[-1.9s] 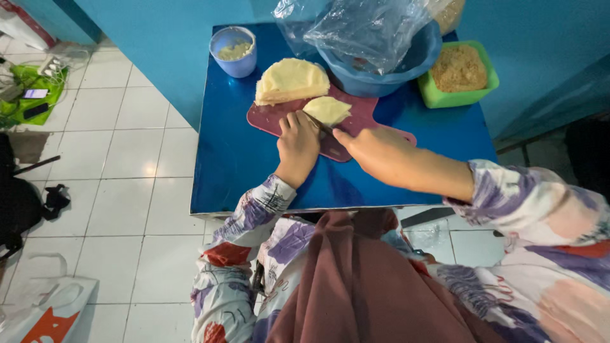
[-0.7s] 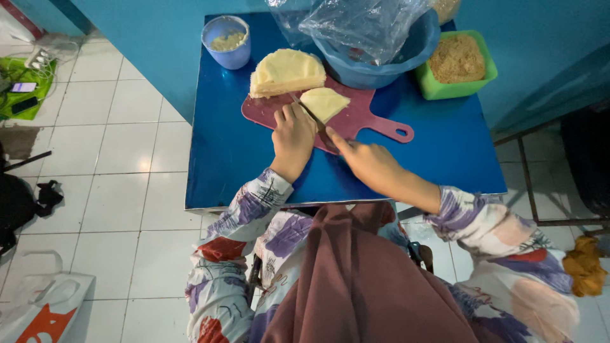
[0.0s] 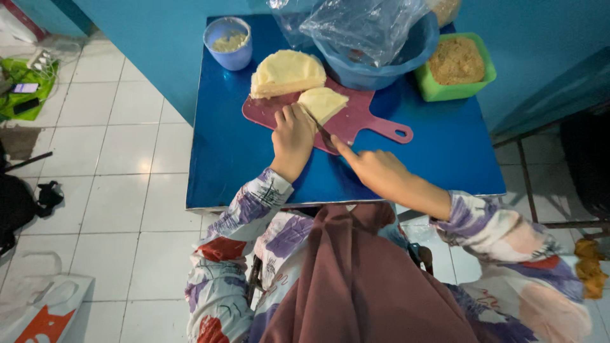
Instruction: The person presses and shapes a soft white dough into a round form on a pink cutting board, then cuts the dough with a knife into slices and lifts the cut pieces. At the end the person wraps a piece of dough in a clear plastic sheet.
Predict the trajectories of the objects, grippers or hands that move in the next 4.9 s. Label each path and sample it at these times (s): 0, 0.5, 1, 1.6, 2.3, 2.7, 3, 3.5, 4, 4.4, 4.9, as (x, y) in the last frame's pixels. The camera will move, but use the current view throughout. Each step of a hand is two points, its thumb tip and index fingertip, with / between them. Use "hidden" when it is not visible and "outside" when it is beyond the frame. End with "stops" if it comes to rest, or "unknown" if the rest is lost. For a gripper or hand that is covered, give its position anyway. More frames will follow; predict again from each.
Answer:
knife with purple handle: (330, 141) (345, 149) (343, 144) (334, 145) (337, 142) (333, 138) (340, 136) (338, 138) (343, 144) (337, 141) (329, 133)
right hand: (361, 167)/(337, 136) (390, 192)/(363, 154) (359, 166)/(356, 139) (343, 162)/(355, 157) (345, 154)/(356, 149) (338, 149)/(350, 142) (351, 151)/(362, 144) (346, 151)/(358, 146) (354, 162)/(366, 154) (347, 157)/(360, 152) (339, 151)/(344, 143)

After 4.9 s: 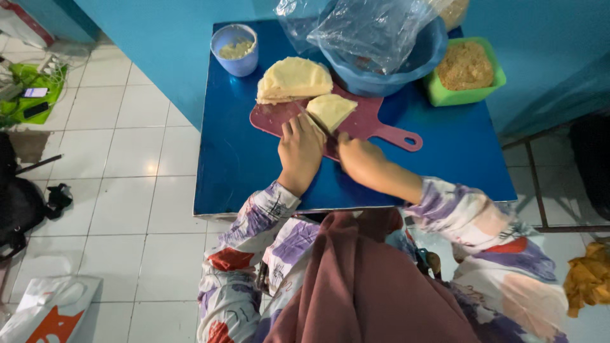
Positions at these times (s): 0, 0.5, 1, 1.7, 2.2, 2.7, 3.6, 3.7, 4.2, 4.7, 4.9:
knife with purple handle: (334, 136) (354, 153) (354, 161) (341, 142) stops
quarter stack of dough sheets: (316, 131) (305, 142) (292, 116) (324, 105) (327, 109) (332, 104) (329, 108) (330, 108) (332, 106) (340, 112) (341, 119)
quarter stack of dough sheets: (333, 110) (333, 110) (333, 110) (333, 110) (333, 110) (333, 110) (323, 122) stops
left hand: (316, 128)/(303, 118) (308, 134)/(297, 133) (295, 103)/(297, 97) (331, 93)/(331, 94) (344, 90)/(338, 93) (330, 94)/(323, 98) (327, 97)/(321, 101) (326, 102)/(322, 102) (320, 119)/(326, 92) (323, 130)/(332, 96) (322, 129)/(330, 101)
right hand: (344, 154)/(349, 146) (376, 176)/(389, 171) (377, 173)/(386, 159) (366, 130)/(366, 121) (340, 102)/(345, 81) (345, 94)/(354, 90) (340, 99)/(340, 97) (338, 102)/(337, 102) (338, 108)/(328, 98) (344, 114)/(331, 94) (343, 122)/(328, 103)

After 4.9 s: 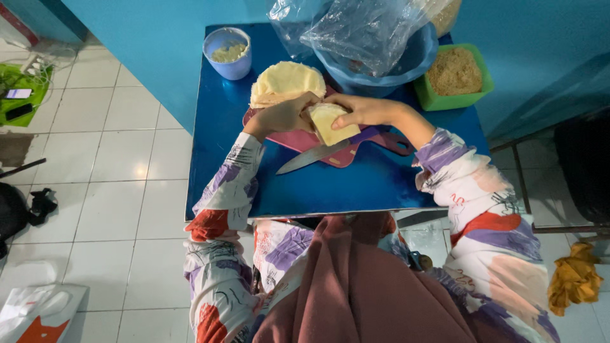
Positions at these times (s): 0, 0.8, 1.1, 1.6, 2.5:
quarter stack of dough sheets: (334, 123) (359, 89) (359, 92) (370, 50) (381, 7)
quarter stack of dough sheets: (320, 129) (334, 99) (332, 101) (342, 49) (356, 2)
clear plastic bag: (361, 30) (363, 26) (363, 22) (349, 3) (338, 27)
left hand: (315, 133)/(323, 104) (319, 42)/(328, 33) (332, 33)/(333, 26) (335, 9)/(329, 1) (357, 77)/(352, 64)
right hand: (335, 126)/(320, 107) (377, 85)/(344, 89) (377, 84)/(344, 87) (388, 55)/(366, 22) (404, 3)/outside

